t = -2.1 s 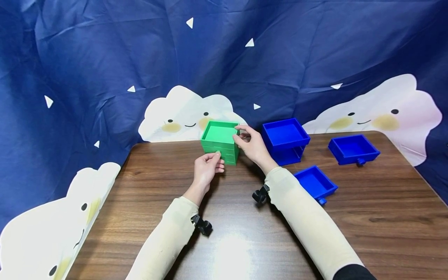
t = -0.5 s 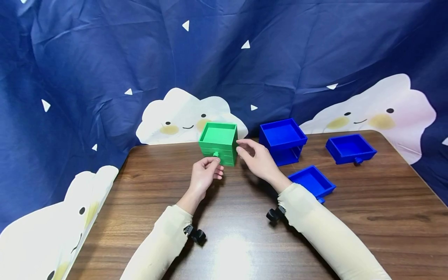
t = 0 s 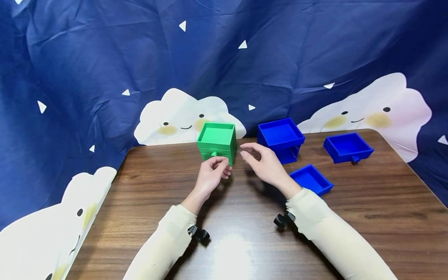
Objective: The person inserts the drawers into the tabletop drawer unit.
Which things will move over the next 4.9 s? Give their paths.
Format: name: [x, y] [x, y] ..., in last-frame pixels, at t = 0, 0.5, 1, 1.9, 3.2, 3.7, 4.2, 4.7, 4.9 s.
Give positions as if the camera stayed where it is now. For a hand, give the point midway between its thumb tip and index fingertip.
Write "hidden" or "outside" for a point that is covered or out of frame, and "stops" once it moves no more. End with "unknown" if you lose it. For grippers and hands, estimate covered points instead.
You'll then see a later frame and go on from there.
left hand: [234, 160] [241, 160] [249, 158] [261, 153] [266, 141] [266, 137] [268, 135] stops
right hand: [246, 150] [254, 152] [262, 154] [281, 157] [306, 171] [317, 179] [324, 186] [328, 191] [330, 194]

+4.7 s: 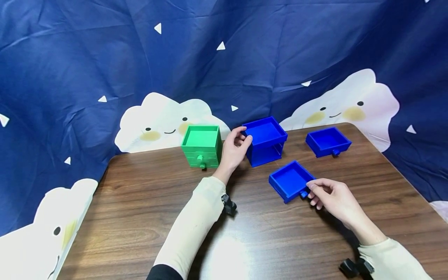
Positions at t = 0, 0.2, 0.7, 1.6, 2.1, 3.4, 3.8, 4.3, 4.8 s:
blue plastic drawer with knob: [291, 181] [291, 181] [293, 182] [291, 182] [289, 179] [276, 168] [274, 167] stops
right hand: [312, 186] [314, 188] [307, 196] [303, 196] [301, 194] [287, 182] [286, 180] [284, 178] [282, 178]

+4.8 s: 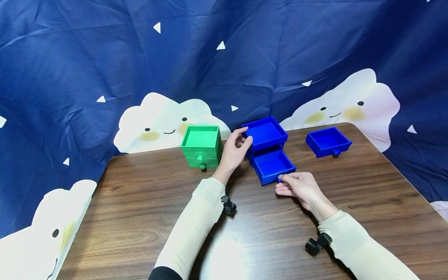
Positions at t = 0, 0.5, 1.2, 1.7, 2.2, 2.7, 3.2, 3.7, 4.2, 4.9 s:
blue plastic drawer with knob: [274, 166] [274, 166] [274, 165] [271, 163] [270, 159] [268, 156] stops
right hand: [282, 178] [283, 176] [284, 176] [280, 172] [278, 168] [275, 163] [274, 160] [272, 159] [274, 162] [294, 163]

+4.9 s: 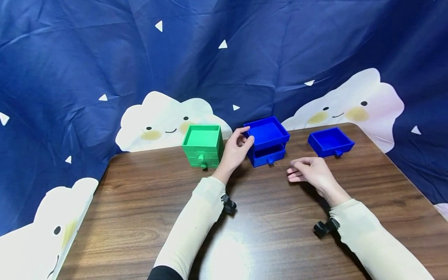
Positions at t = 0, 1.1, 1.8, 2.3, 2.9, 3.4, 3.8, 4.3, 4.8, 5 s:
right hand: [295, 163] [314, 162] [330, 160] [342, 157] [343, 154] [342, 150] [340, 150] [340, 151] [338, 154] [338, 155]

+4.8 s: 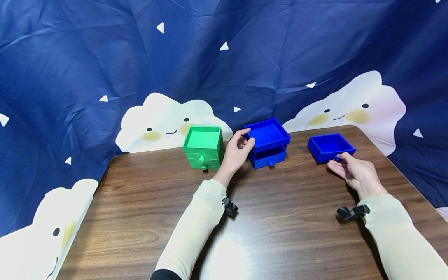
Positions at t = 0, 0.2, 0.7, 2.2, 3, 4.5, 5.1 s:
blue plastic drawer with knob: [331, 148] [330, 149] [325, 153] [304, 159] [290, 162] [278, 161] [275, 158]
right hand: [340, 156] [339, 158] [335, 163] [315, 172] [301, 175] [287, 170] [284, 166]

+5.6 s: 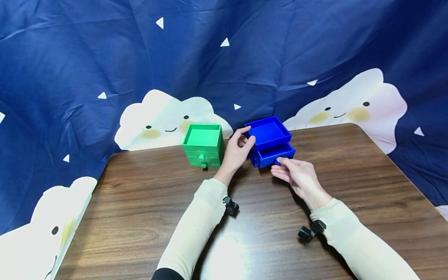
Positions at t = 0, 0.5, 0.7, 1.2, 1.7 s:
right hand: [283, 159] [281, 156] [280, 154] [277, 151] [280, 154]

